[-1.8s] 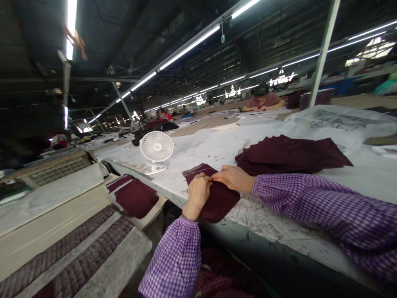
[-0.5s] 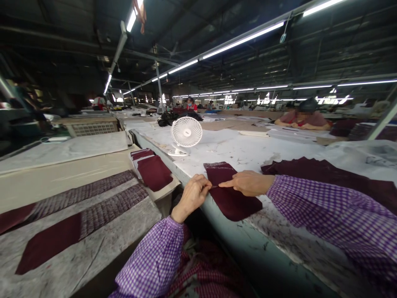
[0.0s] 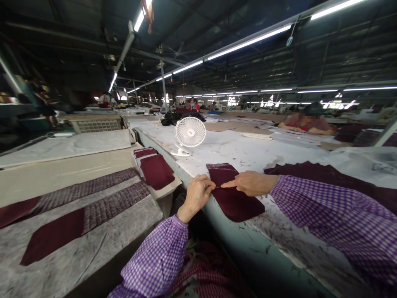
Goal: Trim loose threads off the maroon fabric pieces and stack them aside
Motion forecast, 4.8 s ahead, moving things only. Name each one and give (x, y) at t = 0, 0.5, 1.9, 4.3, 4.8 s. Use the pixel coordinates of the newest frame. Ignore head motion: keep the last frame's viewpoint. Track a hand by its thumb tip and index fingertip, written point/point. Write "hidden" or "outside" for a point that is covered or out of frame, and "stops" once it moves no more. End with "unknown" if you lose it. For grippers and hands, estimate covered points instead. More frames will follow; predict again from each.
left hand: (213, 186)/(216, 187) (211, 186)/(215, 188) (219, 179)/(225, 179) unknown
right hand: (240, 187)/(221, 185) (236, 188)/(217, 186) (233, 191)/(230, 183) unknown

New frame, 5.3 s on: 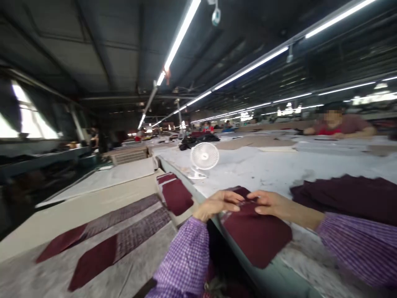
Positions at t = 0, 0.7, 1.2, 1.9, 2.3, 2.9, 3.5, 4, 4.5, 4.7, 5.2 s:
maroon fabric piece: (258, 233) (260, 226) (261, 227) (263, 228) (260, 226) (258, 227) stops
left hand: (243, 212)/(246, 201) (253, 202)/(258, 202) (256, 203)/(262, 208) (257, 204)/(262, 209) (245, 204)/(251, 206) (243, 205)/(246, 209) (237, 207)/(242, 209) (230, 207)/(231, 204) (230, 208)/(233, 210) (226, 204)/(230, 205) (225, 207)/(229, 210)

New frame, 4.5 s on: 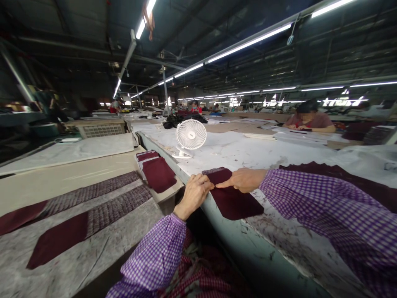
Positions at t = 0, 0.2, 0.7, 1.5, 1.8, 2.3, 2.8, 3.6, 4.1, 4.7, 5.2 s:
left hand: (213, 186)/(215, 188) (209, 183)/(213, 183) (208, 185)/(211, 188) (213, 194)/(217, 188) (213, 195)/(217, 188) (213, 184)/(215, 176) (225, 190)/(225, 190) (220, 188)/(223, 187) (217, 182)/(219, 179) (217, 186)/(219, 188) (195, 173)/(194, 171)
right hand: (237, 184)/(217, 183) (237, 186)/(216, 186) (234, 185)/(212, 186) (251, 185)/(232, 184) (255, 183)/(245, 184) (239, 187)/(237, 185) (311, 157)/(310, 152) (228, 184)/(226, 187) (229, 183)/(229, 185) (234, 176)/(233, 180) (235, 175)/(233, 177)

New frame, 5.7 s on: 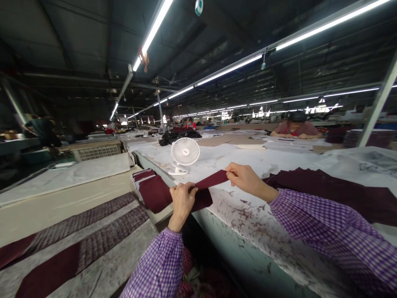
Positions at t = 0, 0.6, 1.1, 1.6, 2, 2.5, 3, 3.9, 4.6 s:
maroon fabric piece: (212, 180) (274, 138) (243, 183) (226, 198) (233, 192) (229, 195) (223, 198) (228, 217) (230, 218)
maroon fabric piece: (200, 200) (208, 193) (218, 190) (212, 192) (208, 194) (222, 205) hidden hidden hidden
left hand: (196, 188)/(197, 187) (199, 178)/(194, 186) (216, 180)/(213, 183) (203, 181)/(197, 178) (203, 188)/(205, 186) (216, 203)/(218, 197) (213, 203)/(211, 193) (224, 194)/(226, 192) (226, 197)/(231, 200)
right hand: (229, 175)/(227, 177) (286, 131)/(285, 137) (244, 162)/(237, 169) (230, 181)/(225, 183) (236, 174)/(232, 177) unknown

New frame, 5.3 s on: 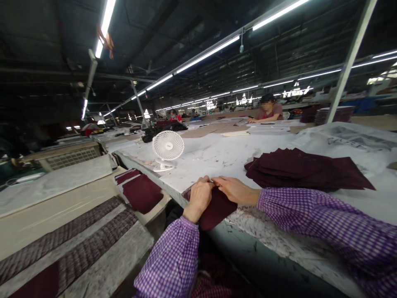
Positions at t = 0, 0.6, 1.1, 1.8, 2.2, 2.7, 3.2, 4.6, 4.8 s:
left hand: (212, 186)/(216, 187) (199, 191)/(205, 192) (193, 193)/(196, 196) (188, 196)/(191, 196) (185, 197)/(188, 198) (175, 197)/(177, 196) (190, 192)/(182, 190) (183, 198)/(177, 192) (186, 197)/(180, 190)
right hand: (220, 186)/(210, 182) (221, 189)/(210, 190) (218, 191)/(202, 191) (212, 190)/(194, 194) (213, 189)/(194, 195) (205, 192)/(187, 192) (208, 194)/(200, 184) unknown

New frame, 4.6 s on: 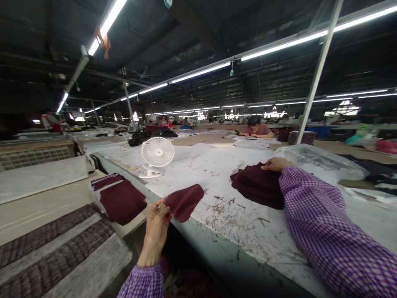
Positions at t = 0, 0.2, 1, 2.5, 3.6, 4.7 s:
maroon fabric piece: (185, 202) (187, 202) (194, 212) (207, 213) (209, 213) (205, 214)
left hand: (170, 206)/(164, 200) (175, 205)/(168, 197) (162, 198)/(158, 194) (203, 194)/(207, 192) (204, 193)/(208, 195) (192, 198)/(197, 197)

